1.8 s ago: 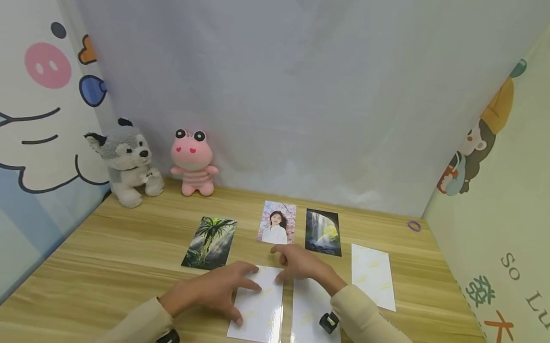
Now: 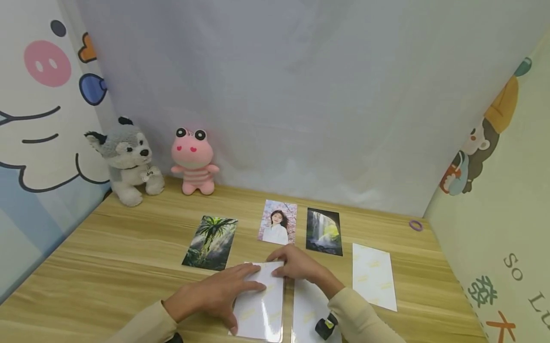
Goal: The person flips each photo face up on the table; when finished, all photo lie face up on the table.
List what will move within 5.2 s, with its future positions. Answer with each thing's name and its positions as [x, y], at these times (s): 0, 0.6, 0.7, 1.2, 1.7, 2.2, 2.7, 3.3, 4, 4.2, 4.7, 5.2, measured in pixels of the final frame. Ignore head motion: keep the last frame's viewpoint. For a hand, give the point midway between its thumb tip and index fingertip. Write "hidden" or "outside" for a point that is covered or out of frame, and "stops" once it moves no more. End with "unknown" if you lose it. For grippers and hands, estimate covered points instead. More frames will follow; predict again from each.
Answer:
potted monstera plant photo: [259, 301] [269, 275] [271, 270] [272, 254] [273, 246] [270, 242] [268, 241] [266, 233] [267, 234] [264, 238] [259, 250] [259, 252]
left hand: [250, 301] [267, 283] [269, 282] [274, 269] [268, 254] [267, 245] [265, 236] [261, 224] [259, 214] [255, 207] [261, 214] [259, 220]
right hand: [266, 262] [276, 239] [278, 235] [282, 223] [281, 218] [277, 216] [279, 212] [276, 218] [276, 221] [276, 222] [272, 224] [273, 227]

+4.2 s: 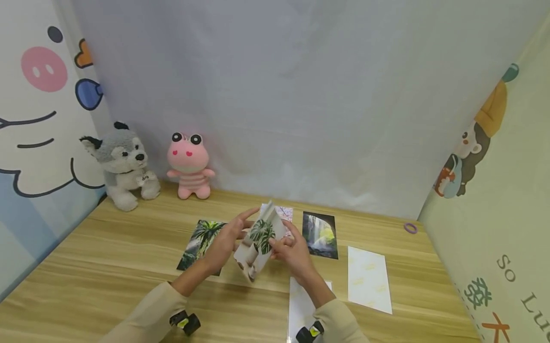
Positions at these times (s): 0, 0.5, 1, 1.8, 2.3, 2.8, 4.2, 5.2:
potted monstera plant photo: [260, 241] [254, 254] [254, 256] [252, 267] [249, 280] [248, 285] stops
left hand: [250, 210] [256, 217] [254, 223] [252, 234] [250, 249] [247, 255] [260, 254] [298, 323]
right hand: [272, 225] [267, 227] [269, 230] [269, 258] [268, 267] [265, 273] [291, 262] [315, 278]

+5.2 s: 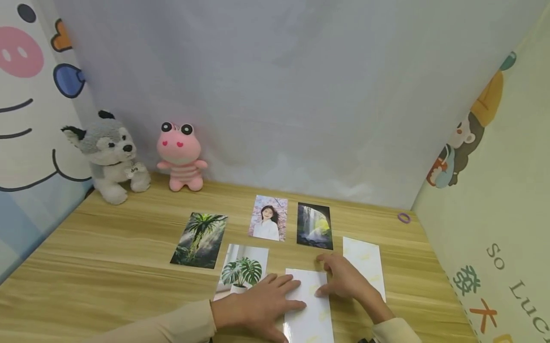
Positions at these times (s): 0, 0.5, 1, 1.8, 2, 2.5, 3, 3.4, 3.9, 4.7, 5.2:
aurora group photo: [308, 308] [308, 308] [309, 306] [313, 291] [315, 285] [316, 270] [316, 261] [314, 257] [311, 254] [307, 248] [305, 253]
left hand: [294, 314] [293, 315] [293, 315] [309, 302] [314, 300] [315, 281] [305, 268] [302, 262] [300, 251] [297, 241] [300, 237]
right hand: [310, 270] [309, 266] [307, 267] [316, 252] [319, 248] [319, 237] [318, 231] [318, 228] [318, 229] [315, 234] [313, 238]

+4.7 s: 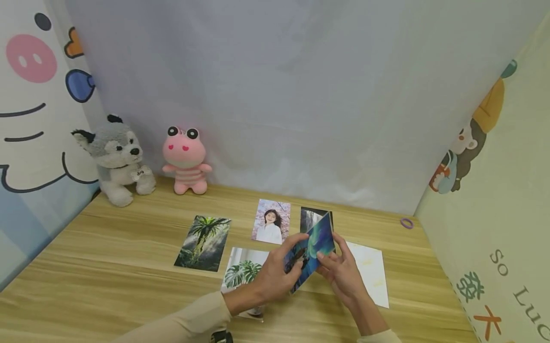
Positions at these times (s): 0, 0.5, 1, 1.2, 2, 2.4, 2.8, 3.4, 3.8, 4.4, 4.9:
aurora group photo: [310, 252] [308, 257] [302, 268] [300, 270] [301, 268] [303, 272] [307, 281] [305, 292] stops
left hand: [300, 245] [303, 240] [301, 230] [300, 235] [296, 236] [298, 239] [298, 248] [296, 260] stops
right hand: [317, 238] [316, 242] [309, 240] [305, 240] [309, 241] [313, 254] [316, 263] [313, 272] stops

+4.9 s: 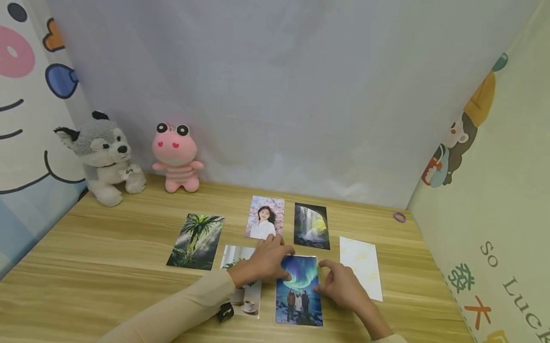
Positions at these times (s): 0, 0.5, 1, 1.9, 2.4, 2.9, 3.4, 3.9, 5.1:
red parrot photo: [360, 269] [360, 269] [360, 269] [360, 268] [360, 269] [362, 270] [362, 266] [367, 251] [367, 236]
left hand: [290, 260] [309, 262] [336, 276] unknown
right hand: [311, 270] [343, 248] [358, 243] [356, 241] [357, 236] [358, 239] [361, 238] [369, 227] [365, 213]

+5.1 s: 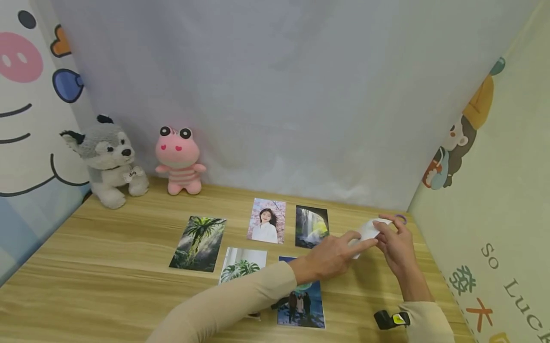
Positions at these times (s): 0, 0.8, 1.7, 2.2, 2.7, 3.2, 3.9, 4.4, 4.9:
red parrot photo: [368, 237] [363, 236] [353, 236] [352, 241] [347, 257] [345, 259] [348, 259] [353, 270] [355, 282]
left hand: [356, 245] [350, 237] [344, 224] [342, 216] [340, 214] [335, 227] [335, 227] [336, 238] [338, 250]
right hand: [366, 215] [366, 214] [356, 226] [354, 229] [350, 232] [346, 232] [353, 244] [356, 255] [358, 267]

